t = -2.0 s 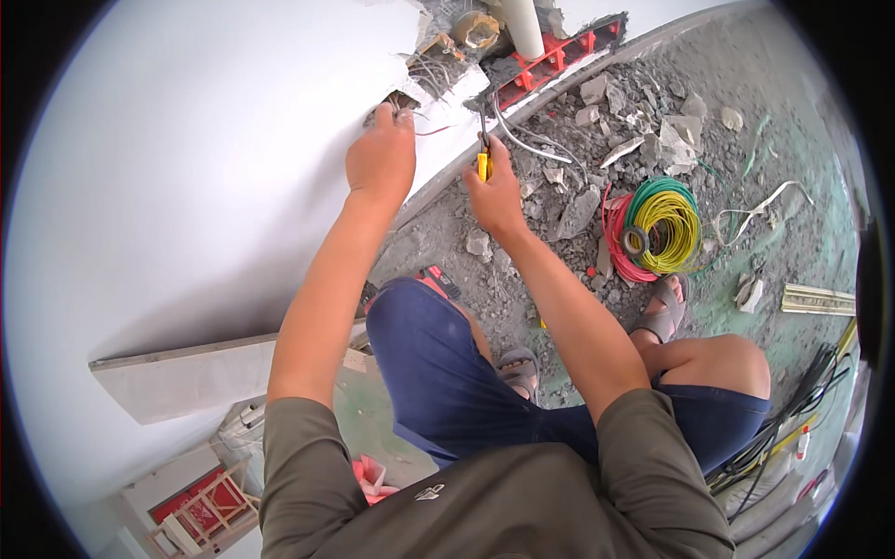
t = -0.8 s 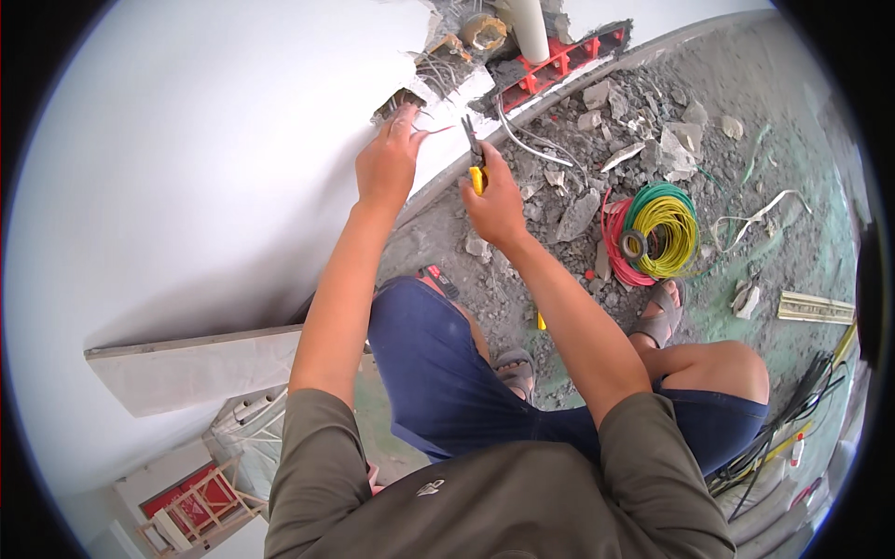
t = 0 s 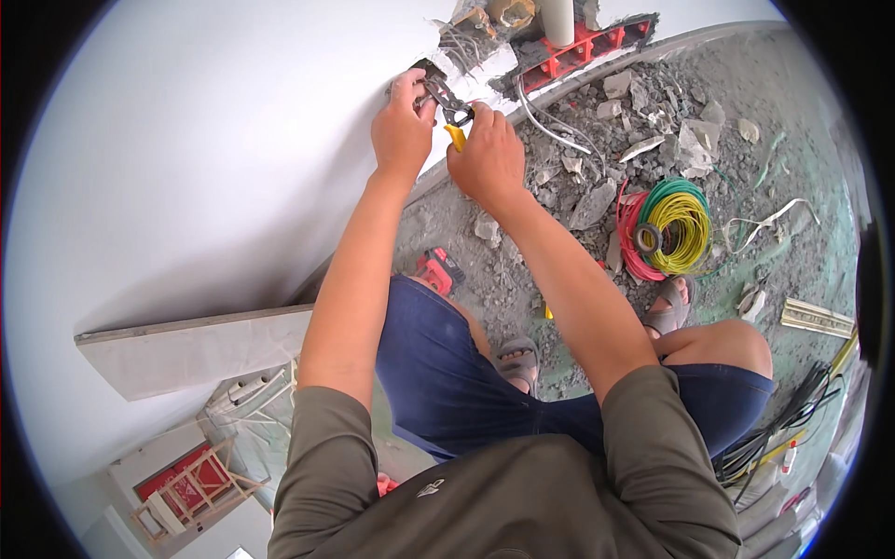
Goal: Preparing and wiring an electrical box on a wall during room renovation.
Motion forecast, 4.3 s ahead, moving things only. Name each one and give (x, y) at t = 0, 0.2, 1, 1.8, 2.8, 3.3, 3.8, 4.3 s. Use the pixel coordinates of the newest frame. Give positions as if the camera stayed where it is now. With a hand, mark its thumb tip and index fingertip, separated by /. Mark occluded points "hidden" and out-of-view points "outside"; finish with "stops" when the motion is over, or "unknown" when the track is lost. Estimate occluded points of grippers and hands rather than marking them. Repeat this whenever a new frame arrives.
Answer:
yellow-handled wire stripper: (456, 116) (455, 114) (460, 114) (455, 127) (515, 143) (487, 150) (459, 130) (457, 114)
left hand: (430, 99)/(422, 82) (429, 98)/(420, 77) (431, 96)/(422, 79) (456, 112)/(425, 70) (416, 102)/(413, 74) (426, 101)/(418, 91) (422, 94)/(422, 86) (422, 93)/(422, 87)
right hand: (456, 144)/(479, 107) (455, 140)/(480, 104) (464, 132)/(479, 108) (444, 151)/(454, 133) (493, 160)/(514, 141) (477, 172)/(498, 145) (459, 156)/(477, 125) (442, 140)/(447, 135)

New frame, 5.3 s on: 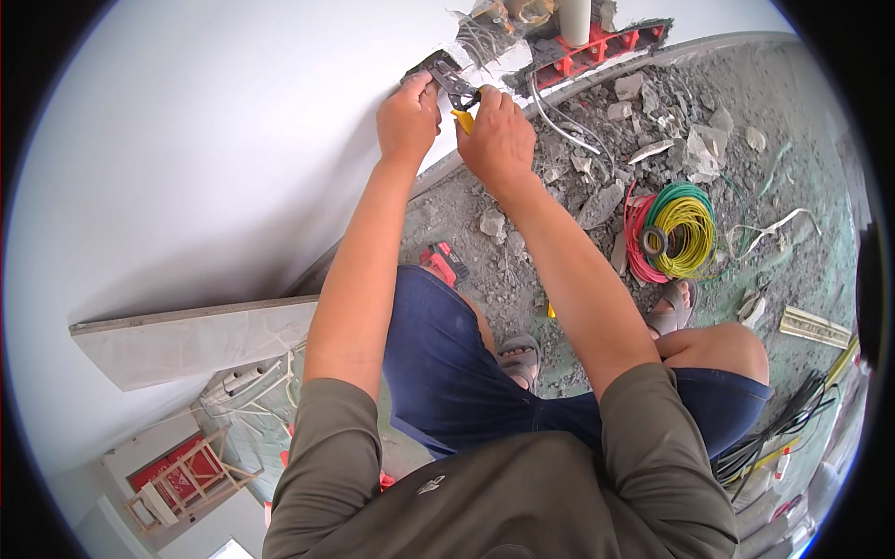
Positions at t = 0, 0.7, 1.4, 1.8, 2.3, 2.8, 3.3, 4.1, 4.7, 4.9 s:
yellow-handled wire stripper: (463, 101) (466, 100) (509, 99) (502, 129) (467, 129) (460, 103) (454, 104) (458, 99) (460, 112) (459, 115)
left hand: (434, 84)/(438, 84) (454, 98)/(441, 84) (470, 97)/(441, 90) (431, 87)/(421, 66) (430, 83)/(428, 82) (432, 87)/(437, 91) (427, 90)/(438, 97) (435, 95)/(439, 90) (456, 98)/(445, 100) (464, 101)/(440, 104)
right hand: (460, 123)/(485, 95) (471, 124)/(486, 104) (480, 120)/(488, 108) (487, 151)/(507, 129) (465, 155)/(487, 124) (458, 131)/(476, 116) (453, 132)/(477, 109) (469, 119)/(480, 107) (460, 135)/(474, 116) (456, 136)/(470, 123)

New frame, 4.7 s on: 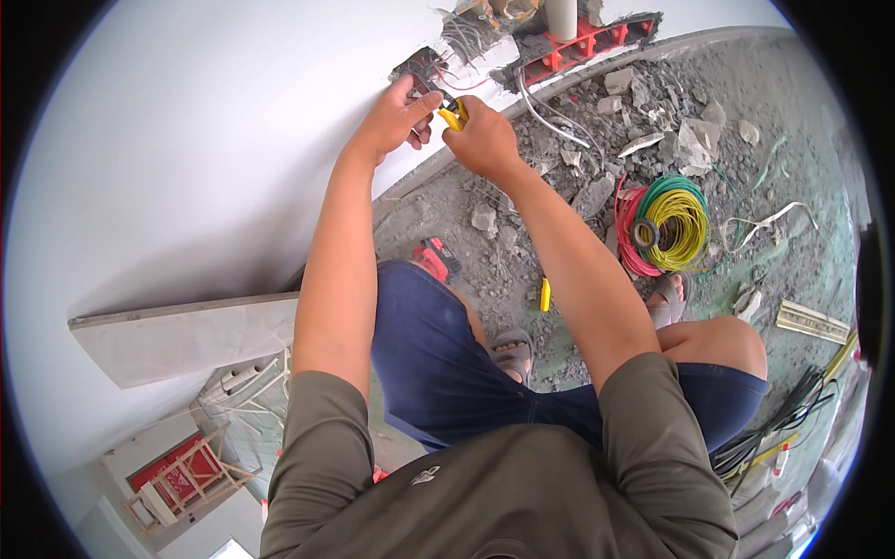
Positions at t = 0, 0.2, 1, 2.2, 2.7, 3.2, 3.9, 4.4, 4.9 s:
yellow-handled wire stripper: (450, 108) (449, 110) (472, 132) (485, 122) (477, 112) (466, 92) (465, 91) (464, 90) (472, 85)
bunch of thin electrical wires: (435, 80) (436, 75) (432, 74) (450, 78) (454, 71) (448, 66) stops
left hand: (445, 93)/(434, 96) (453, 96)/(430, 100) (424, 93)/(406, 95) (447, 75)/(450, 68) (448, 70)/(455, 65) (447, 67)/(450, 62) (449, 68)/(450, 60) (449, 68)/(449, 60) (449, 71)/(462, 59)
right hand: (450, 130)/(464, 112) (446, 131)/(460, 118) (462, 154)/(483, 129) (475, 146)/(498, 120) (470, 137)/(492, 111) (457, 114)/(489, 91) (450, 113)/(486, 88) (448, 110)/(483, 91) (470, 101)/(494, 84)

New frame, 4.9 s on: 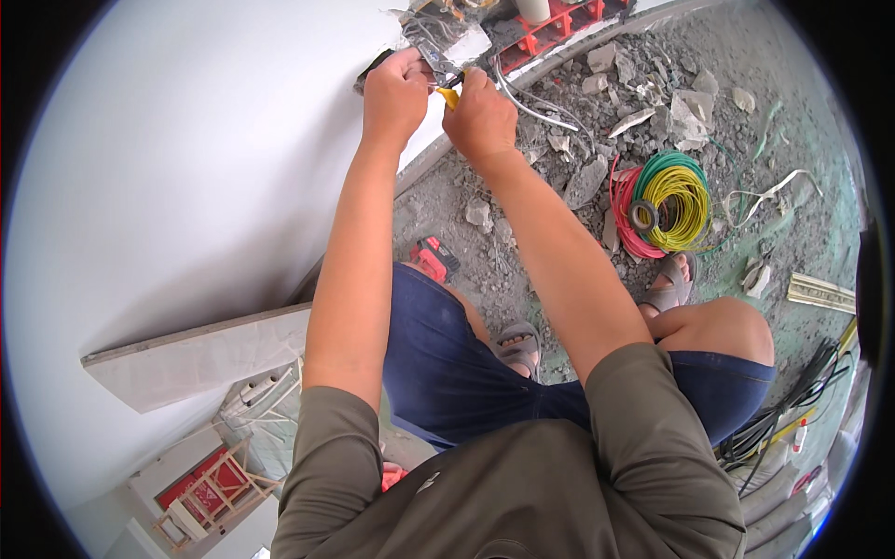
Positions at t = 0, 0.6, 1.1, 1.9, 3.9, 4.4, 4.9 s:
yellow-handled wire stripper: (446, 80) (445, 93) (467, 99) (477, 125) (463, 102) stops
left hand: (418, 69)/(431, 55) (444, 82)/(416, 62) (452, 80)/(420, 83) (414, 94)/(413, 80) (439, 86)/(451, 87) (436, 89)/(446, 89) (449, 88)/(443, 97)
right hand: (446, 97)/(469, 76) (436, 117)/(446, 109) (437, 117)/(439, 107) (464, 147)/(484, 123) (460, 127)/(479, 97) (465, 121)/(480, 94) (467, 121)/(485, 101)

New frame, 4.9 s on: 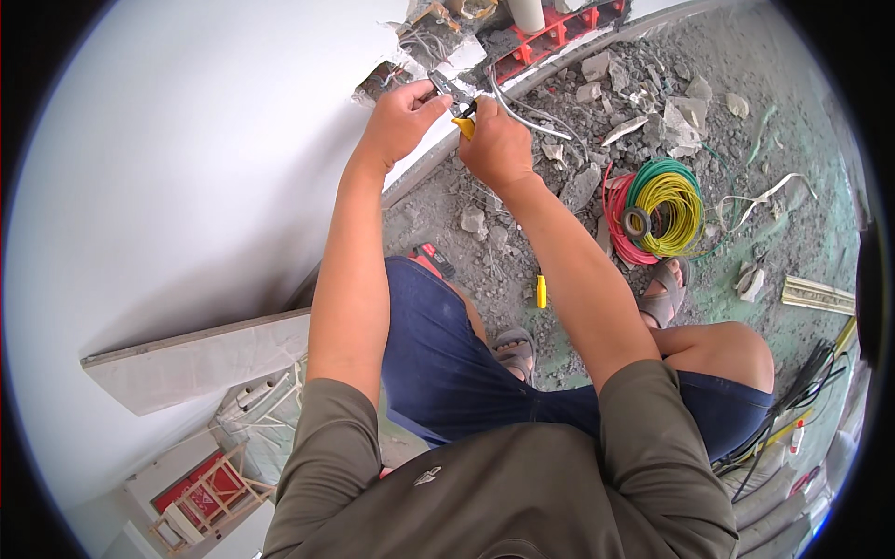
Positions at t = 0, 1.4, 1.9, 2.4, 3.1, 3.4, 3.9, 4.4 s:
yellow-handled wire stripper: (463, 109) (554, 264) (605, 194) (603, 172) (595, 124) (603, 121) (580, 126) (572, 125)
left hand: (444, 98)/(438, 106) (432, 91)/(448, 87) (408, 86)/(429, 82) (448, 310)/(416, 322) (451, 370)/(433, 380) (444, 424)/(429, 438) (421, 426)/(402, 441) (416, 389)/(396, 407)
right hand: (461, 130)/(479, 110) (542, 276)/(548, 234) (594, 227)/(610, 207) (599, 167)/(569, 163) (587, 108)/(562, 112) (599, 105)/(570, 109) (575, 112)/(548, 120) (566, 109)/(538, 117)

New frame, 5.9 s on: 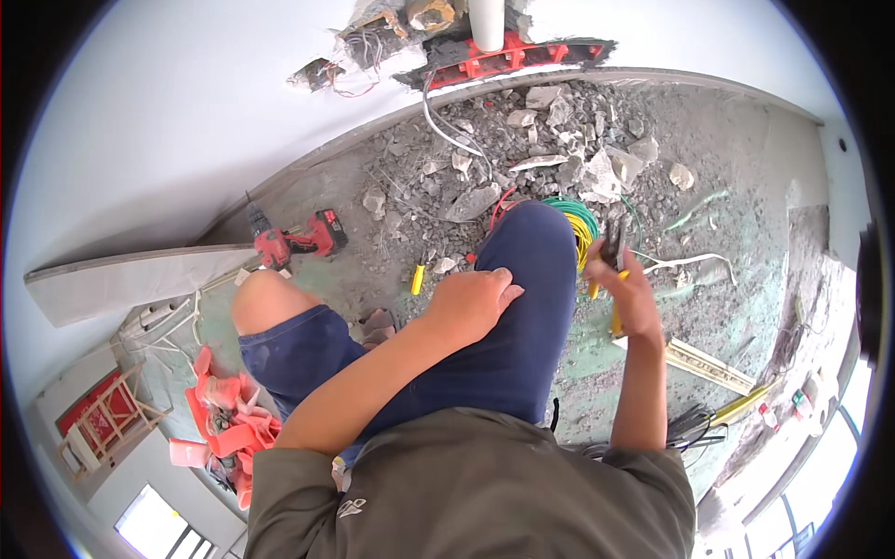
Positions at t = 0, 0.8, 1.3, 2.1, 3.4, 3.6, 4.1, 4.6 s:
yellow-handled wire stripper: (610, 266) (580, 341) (574, 342) (538, 337) (535, 274) (523, 242) (483, 169) (526, 211)
left hand: (527, 302)/(492, 295) (509, 342)/(481, 330) (504, 333)/(484, 324) (492, 355)/(480, 351) (402, 296)/(391, 288) (342, 226)/(339, 223) (261, 125)/(284, 132) (274, 73)/(292, 82)
right hand: (592, 265)/(591, 255) (558, 338)/(566, 337) (570, 339)/(577, 338) (547, 333)/(544, 319) (560, 249)/(535, 224) (535, 204)/(499, 205) (482, 145)/(479, 131) (535, 197)/(532, 190)

